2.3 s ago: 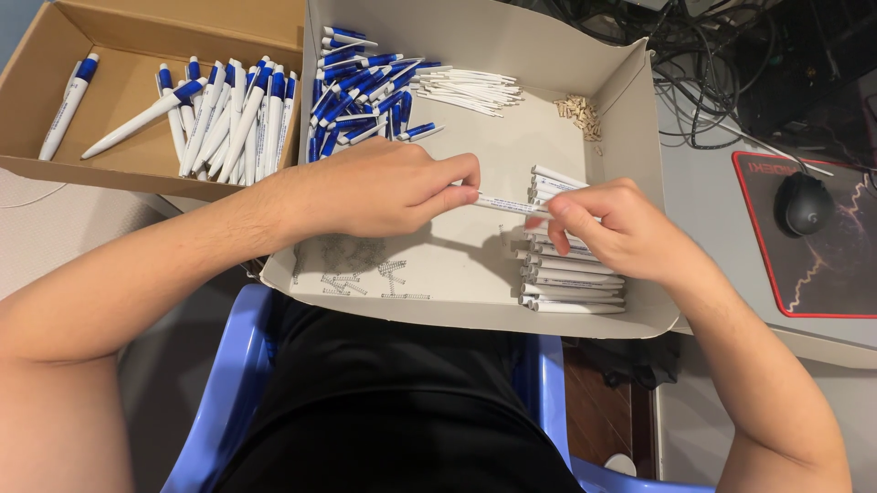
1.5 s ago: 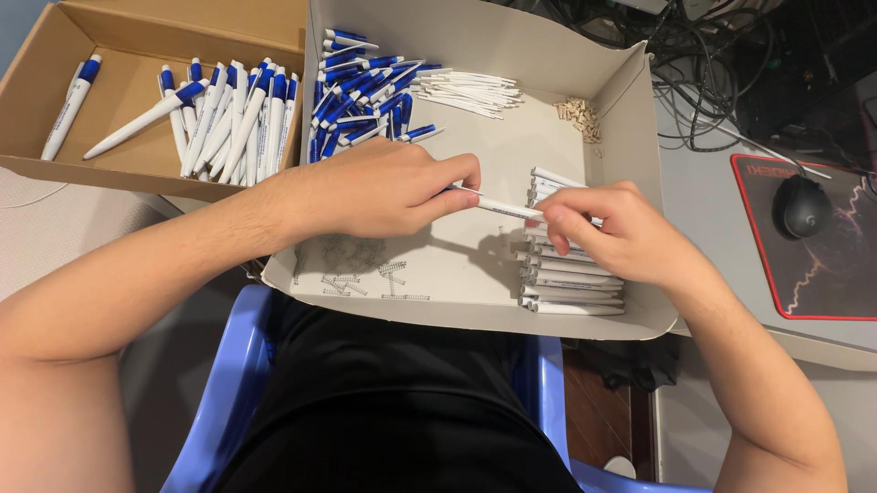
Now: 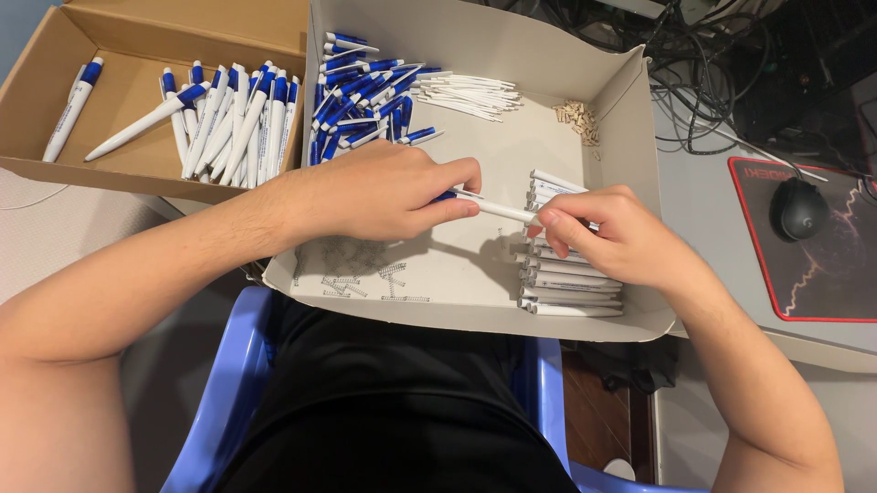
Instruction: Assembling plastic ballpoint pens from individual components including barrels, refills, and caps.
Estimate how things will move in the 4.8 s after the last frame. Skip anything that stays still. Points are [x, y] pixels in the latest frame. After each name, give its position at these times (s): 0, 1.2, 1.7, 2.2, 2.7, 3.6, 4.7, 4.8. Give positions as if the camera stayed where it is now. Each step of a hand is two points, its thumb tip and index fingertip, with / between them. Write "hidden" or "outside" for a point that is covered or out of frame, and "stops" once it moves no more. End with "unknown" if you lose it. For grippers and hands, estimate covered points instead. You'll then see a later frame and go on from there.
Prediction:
left hand: [470, 206]/[462, 200] [469, 198]/[461, 215] [473, 207]/[461, 216] [469, 219]/[456, 220] [469, 205]/[469, 189] unknown
right hand: [546, 211]/[545, 247] [540, 217]/[549, 249] [545, 207]/[548, 261] [546, 216]/[535, 242] [543, 221]/[557, 258] [536, 234]/[551, 257] stops

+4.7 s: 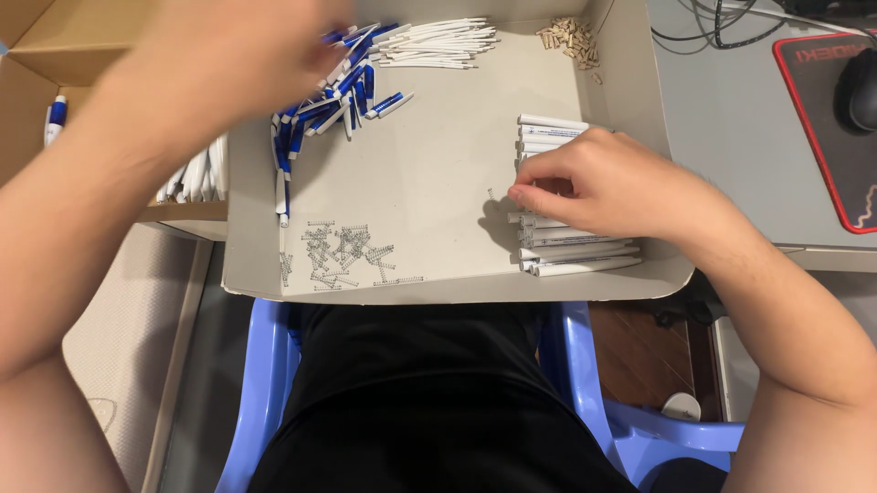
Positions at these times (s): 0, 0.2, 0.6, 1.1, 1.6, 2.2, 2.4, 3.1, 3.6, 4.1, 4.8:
small metal spring: hidden hidden hidden hidden hidden [512, 155] [510, 156] [518, 150] [525, 145] [526, 145] hidden
left hand: [302, 48]/[304, 48] [414, 114]/[420, 108] [486, 187]/[479, 193] [498, 148]/[502, 150] [450, 34]/[451, 36] [410, 57]/[422, 56] [423, 63]/[417, 66] [453, 143]/[459, 144] [458, 149]/[462, 146] [462, 147]/[468, 143] [515, 149]/[509, 155]
right hand: [517, 193]/[533, 212] [519, 193]/[532, 211] [524, 196]/[515, 211] [532, 161]/[533, 165] [532, 152]/[530, 182] [524, 166]/[526, 185] [524, 168]/[525, 189] [537, 138]/[564, 172] [539, 144]/[567, 179] [542, 145]/[567, 178] [516, 161]/[522, 187]

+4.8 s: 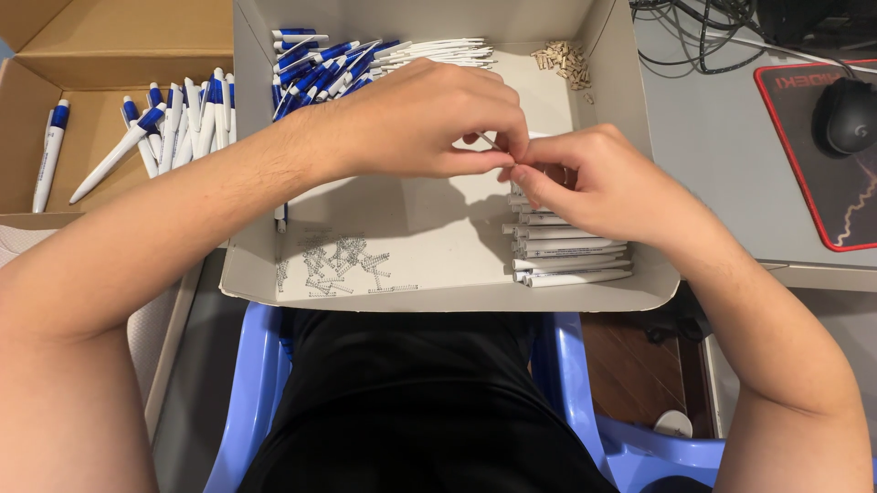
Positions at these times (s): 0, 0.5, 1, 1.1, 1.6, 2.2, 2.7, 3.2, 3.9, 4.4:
thin white ink refill: [495, 145] [516, 92] [550, 76] [550, 87] [559, 71] [582, 32] [553, 59] [531, 94] [566, 63] [564, 75]
white pen barrel: hidden hidden hidden hidden hidden [596, 233] [440, 204] [455, 213] [475, 184] [439, 122]
left hand: [510, 161]/[505, 167] [487, 38]/[477, 84] [489, 164]/[481, 179] [499, 215]/[504, 204] [533, 221]/[527, 235] [573, 221]/[585, 231] [420, 176]/[403, 193] [444, 183]/[440, 189] [490, 170]/[496, 162] [447, 119]/[475, 116]
right hand: [511, 173]/[517, 198] [548, 126]/[523, 116] [593, 116]/[574, 120] [588, 116]/[575, 122] [582, 99]/[592, 131] [599, 68]/[579, 79] [571, 90]/[565, 107] [549, 111]/[540, 129] [564, 91]/[554, 96] [578, 80]/[586, 98]

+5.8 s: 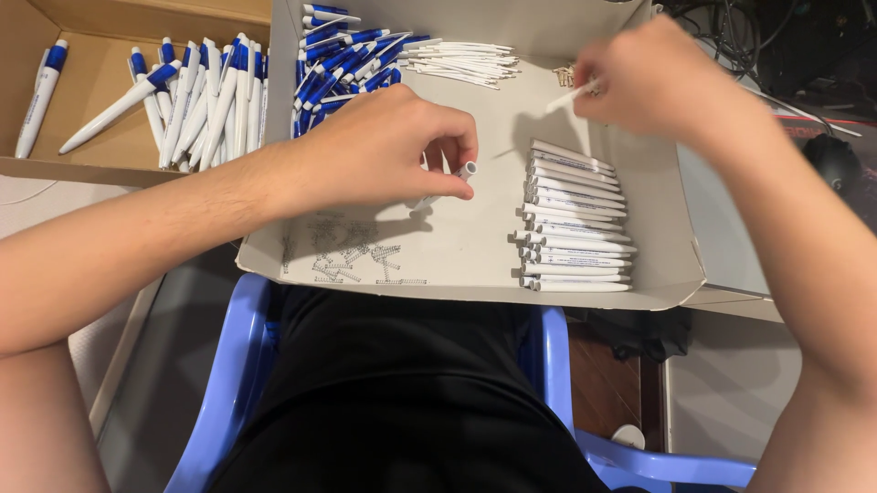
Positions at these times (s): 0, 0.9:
thin white ink refill: [575, 95] [542, 169]
left hand: [466, 195]/[456, 178] [487, 200]/[468, 180]
right hand: [586, 102]/[586, 89] [497, 168]/[493, 160]

